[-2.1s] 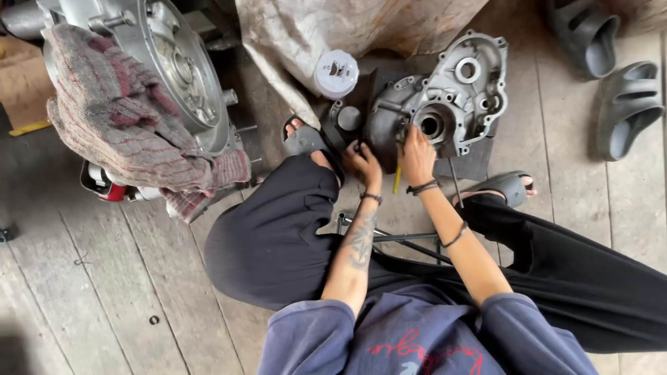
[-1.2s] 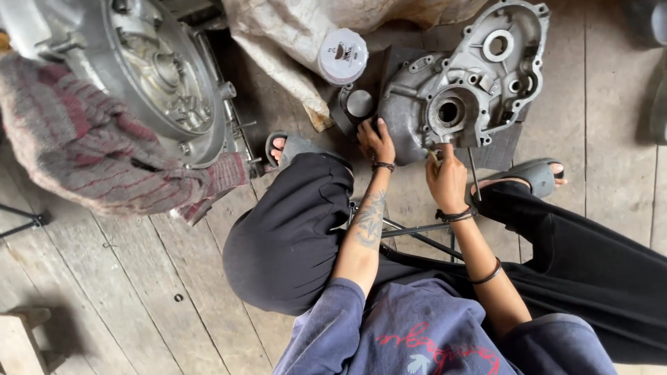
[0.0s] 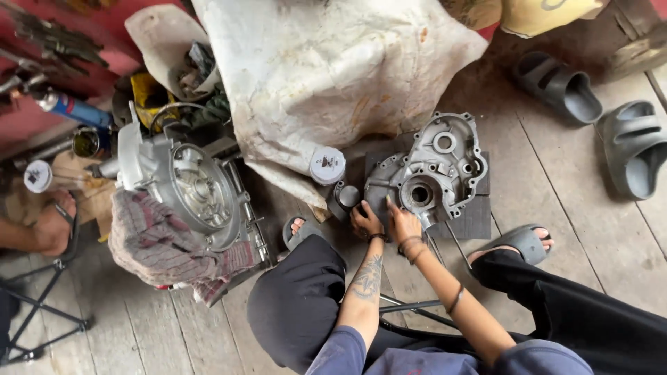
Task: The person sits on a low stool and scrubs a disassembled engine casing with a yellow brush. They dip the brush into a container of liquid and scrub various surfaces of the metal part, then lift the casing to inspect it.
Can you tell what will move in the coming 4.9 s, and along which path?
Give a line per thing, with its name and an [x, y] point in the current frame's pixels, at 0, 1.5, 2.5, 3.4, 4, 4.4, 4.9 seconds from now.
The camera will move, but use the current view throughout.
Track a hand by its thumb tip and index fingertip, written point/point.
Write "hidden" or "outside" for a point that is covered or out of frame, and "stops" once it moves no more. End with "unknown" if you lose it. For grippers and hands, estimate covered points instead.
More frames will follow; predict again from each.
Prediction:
yellow-handled brush: [396, 213] [399, 215] [395, 203] [393, 202] [389, 183] [387, 178] [403, 184]
right hand: [392, 216]/[386, 204] [397, 220]/[395, 212] [391, 204]/[388, 197] [392, 204]/[388, 192] [389, 186]/[383, 179] [387, 181]/[382, 175] [403, 186]/[400, 184]

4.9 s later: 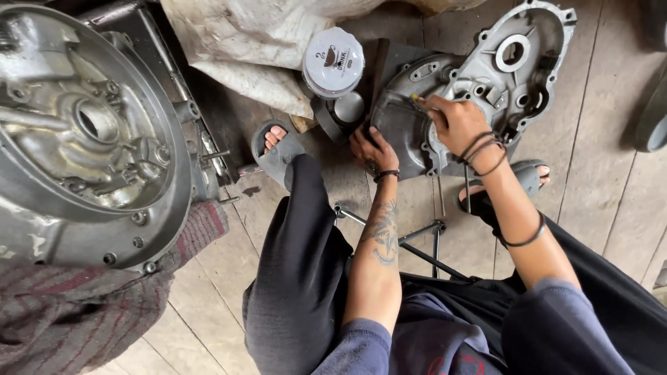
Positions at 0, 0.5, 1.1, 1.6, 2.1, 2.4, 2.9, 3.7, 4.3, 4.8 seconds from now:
yellow-handled brush: [432, 109] [437, 97] [440, 99] [416, 108] [405, 123] [410, 137] [408, 161] [412, 141] [413, 149] [415, 150]
plastic drink cup with white printed lid: [332, 63] [332, 63] [332, 63] [332, 63] [332, 63] [332, 63] [330, 59] [278, 135] [265, 114] [241, 107]
left hand: [371, 129]/[365, 126] [372, 128]/[367, 127] [371, 127]/[365, 125] [368, 130]/[366, 126] [368, 130]/[364, 127] [367, 128]/[365, 127] [365, 76]/[306, 32] [294, 160]/[252, 112] [247, 109]/[217, 72] [247, 99]/[209, 65]
right hand: [432, 113]/[427, 108] [415, 96]/[408, 94] [431, 99]/[426, 99] [413, 112]/[405, 96] [403, 125]/[396, 109] [409, 138]/[403, 128] [398, 152]/[389, 137] [400, 134]/[389, 119] [399, 142]/[392, 133] [403, 139]/[395, 127]

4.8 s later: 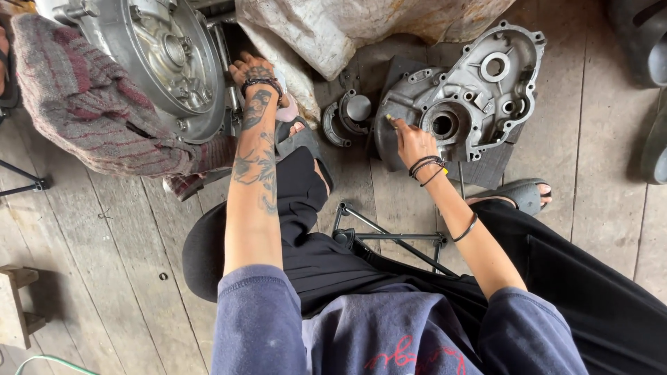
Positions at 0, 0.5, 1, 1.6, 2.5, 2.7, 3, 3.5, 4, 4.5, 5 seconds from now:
yellow-handled brush: [412, 142] [410, 143] [415, 138] [413, 160] [418, 155] [415, 159] [412, 161] [414, 164] [412, 165] [413, 164] [411, 133]
plastic drink cup with white printed lid: [273, 99] [260, 68] [226, 41] [254, 68] [303, 115] [337, 108] [539, 54] outside outside hidden hidden
left hand: [279, 93]/[255, 64] [285, 72]/[248, 30] [268, 56]/[244, 21] [256, 58]/[248, 34] [294, 138]/[306, 92] [324, 139]/[342, 89] [488, 111]/[550, 26] [551, 9]/outside [562, 49]/[586, 11] [359, 139]/[353, 131] [376, 132]/[368, 127]
right hand: [402, 131]/[395, 121] [402, 134]/[395, 123] [407, 130]/[400, 119] [403, 153]/[394, 142] [410, 150]/[399, 134] [408, 154]/[396, 137] [405, 154]/[391, 135] [407, 156]/[391, 140] [406, 161]/[389, 139] [405, 158]/[401, 145] [408, 133]/[403, 120]

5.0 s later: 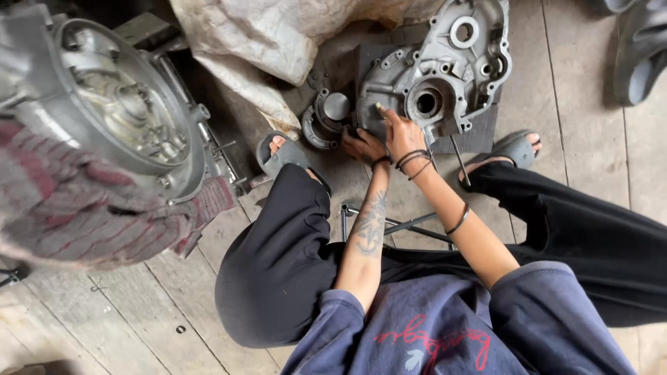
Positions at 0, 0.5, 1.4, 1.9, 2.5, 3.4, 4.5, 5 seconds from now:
yellow-handled brush: [392, 123] [390, 115] [390, 124] [389, 123] [387, 124] [383, 120] [390, 127] [398, 135]
right hand: [388, 123]/[380, 112] [388, 118]/[379, 105] [390, 125]/[382, 115] [387, 126]/[380, 113] [386, 129]/[377, 114] [383, 120]/[374, 111] [387, 129]/[378, 115] [398, 137]/[388, 121]

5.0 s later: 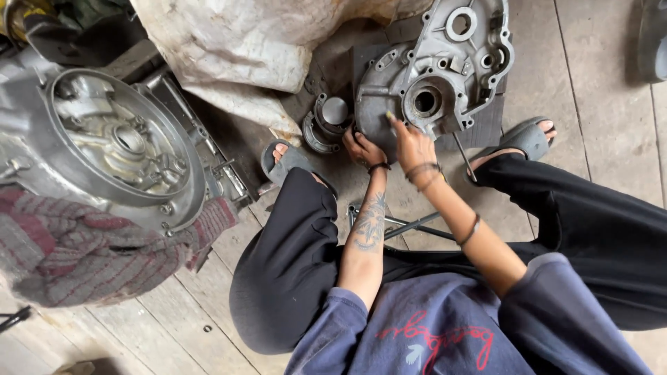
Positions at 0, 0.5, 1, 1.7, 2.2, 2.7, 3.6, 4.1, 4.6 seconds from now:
yellow-handled brush: [401, 132] [409, 154] [412, 171] [411, 172] [412, 169] [421, 180] [406, 161] [406, 152] [414, 181]
left hand: [354, 132]/[351, 124] [356, 127]/[351, 125] [397, 103]/[377, 80] [362, 95]/[361, 81] [360, 97]/[363, 82] [360, 98]/[363, 83] [362, 95]/[359, 77] [362, 95]/[363, 78] [362, 96]/[364, 80]
right hand: [401, 134]/[389, 118] [406, 158]/[399, 146] [409, 170]/[404, 164] [405, 167]/[397, 157] [409, 165]/[402, 157] [413, 175]/[405, 160] [402, 160]/[387, 145] [401, 150]/[396, 144] [406, 176]/[398, 167]

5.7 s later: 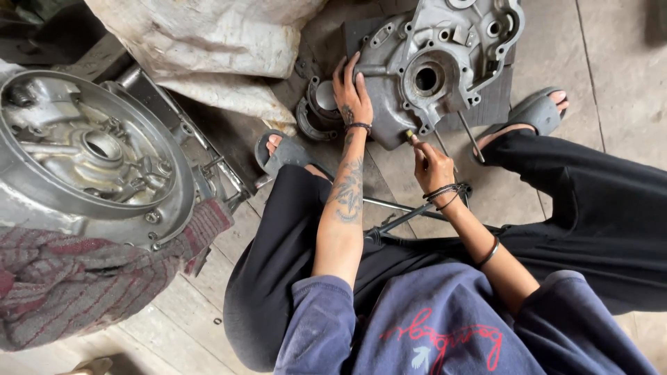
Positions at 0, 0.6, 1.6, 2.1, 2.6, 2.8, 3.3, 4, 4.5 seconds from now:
yellow-handled brush: [423, 154] [413, 162] [418, 157] [420, 160] [414, 168] [412, 165] [416, 160] [411, 145] [412, 147]
right hand: [417, 148]/[415, 148] [404, 155]/[395, 148] [412, 152]/[406, 147] [415, 157]/[410, 151] [404, 163]/[393, 152] [403, 160]/[399, 154] [407, 155]/[398, 147] [406, 141]/[400, 134] [406, 141]/[400, 135]

